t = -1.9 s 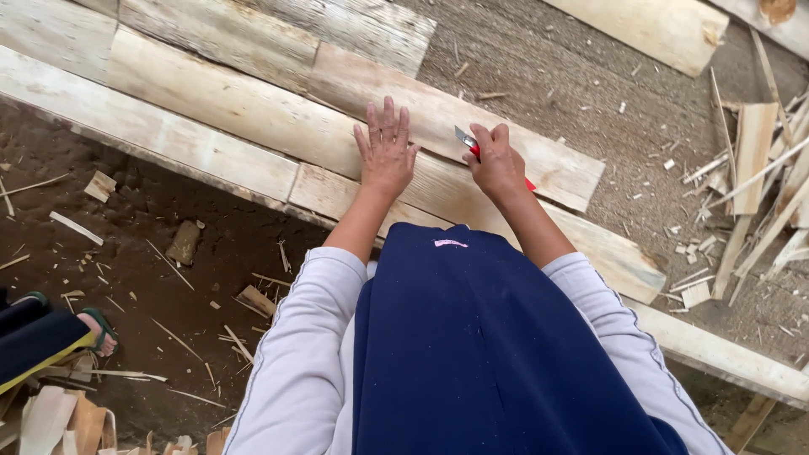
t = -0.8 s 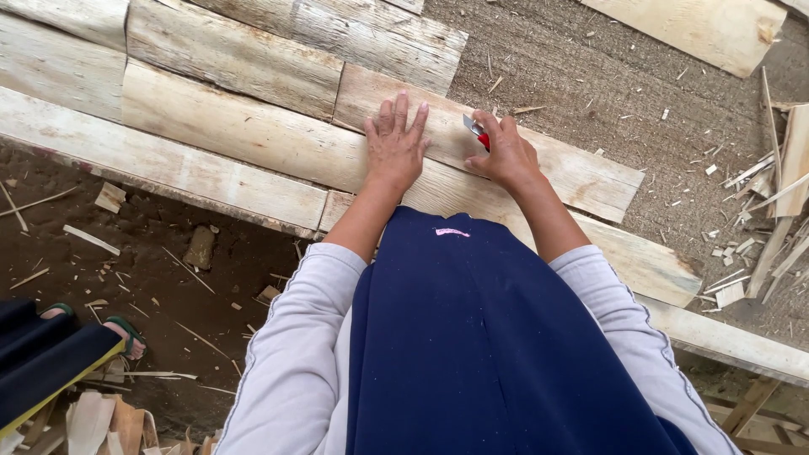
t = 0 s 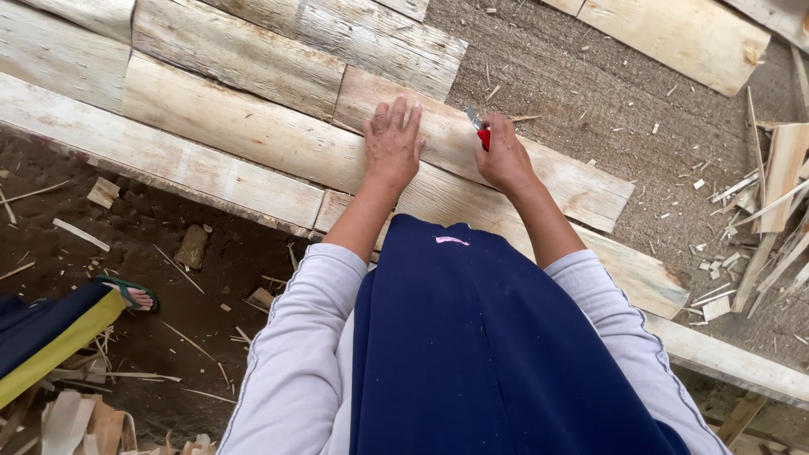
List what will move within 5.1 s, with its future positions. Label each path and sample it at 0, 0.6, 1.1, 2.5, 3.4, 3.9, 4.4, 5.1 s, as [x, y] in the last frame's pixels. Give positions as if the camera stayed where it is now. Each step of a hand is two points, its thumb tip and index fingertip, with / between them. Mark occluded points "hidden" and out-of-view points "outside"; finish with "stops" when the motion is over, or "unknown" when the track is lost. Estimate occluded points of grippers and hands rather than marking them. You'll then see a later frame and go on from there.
red utility knife: [484, 135] [468, 99] [447, 91] [473, 124] [487, 154] [562, 173] [557, 218] [545, 252]
left hand: [422, 141]/[418, 109] [434, 145]/[404, 105] [434, 146]/[400, 101] [432, 140]/[396, 99] [431, 136]/[395, 92] [425, 152]/[429, 106] [503, 258]/[523, 198] [510, 247]/[523, 210]
right hand: [477, 154]/[481, 125] [457, 113]/[465, 93] [442, 109]/[453, 95] [464, 165]/[473, 118] [472, 185]/[482, 139] [546, 191]/[572, 158] [547, 235]/[558, 214] [537, 262]/[550, 228]

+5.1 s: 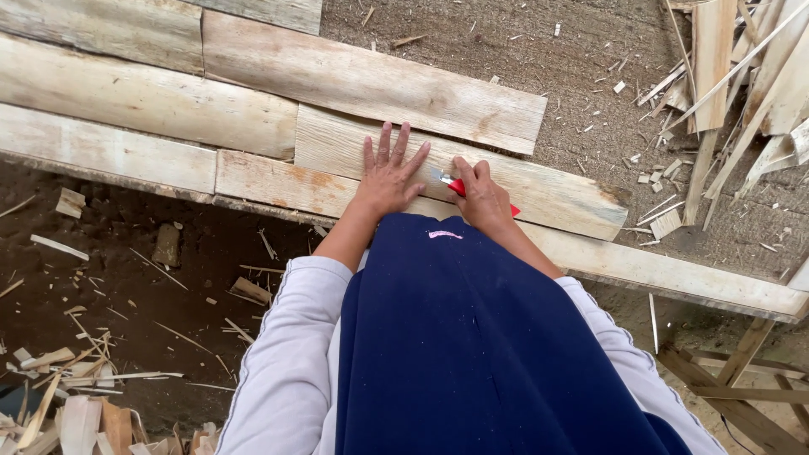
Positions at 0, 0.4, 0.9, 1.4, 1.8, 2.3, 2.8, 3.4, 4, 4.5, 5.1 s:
red utility knife: [458, 186] [492, 133] [484, 117] [483, 118] [484, 119] [425, 61] [407, 56] [540, 83] [754, 139] [794, 116] outside
short wide veneer piece with dark stained end: [784, 78] [784, 78] [784, 78] [784, 78] [784, 78] [784, 78] [784, 78] [784, 78] [784, 78] outside outside
left hand: [425, 187]/[430, 145] [424, 172]/[427, 124] [422, 176]/[423, 117] [422, 176]/[422, 117] [423, 176]/[421, 116] [423, 177]/[419, 116] [419, 177]/[424, 122] [514, 156]/[533, 122] [678, 197]/[704, 170] [692, 198]/[703, 173] [733, 180]/[739, 163]
right hand: [451, 197]/[458, 159] [484, 139]/[493, 110] [482, 137]/[485, 96] [482, 138]/[485, 96] [484, 138]/[487, 95] [417, 68]/[427, 52] [406, 60]/[410, 46] [533, 90]/[543, 79] [737, 143]/[756, 136] [755, 120]/[794, 117] outside

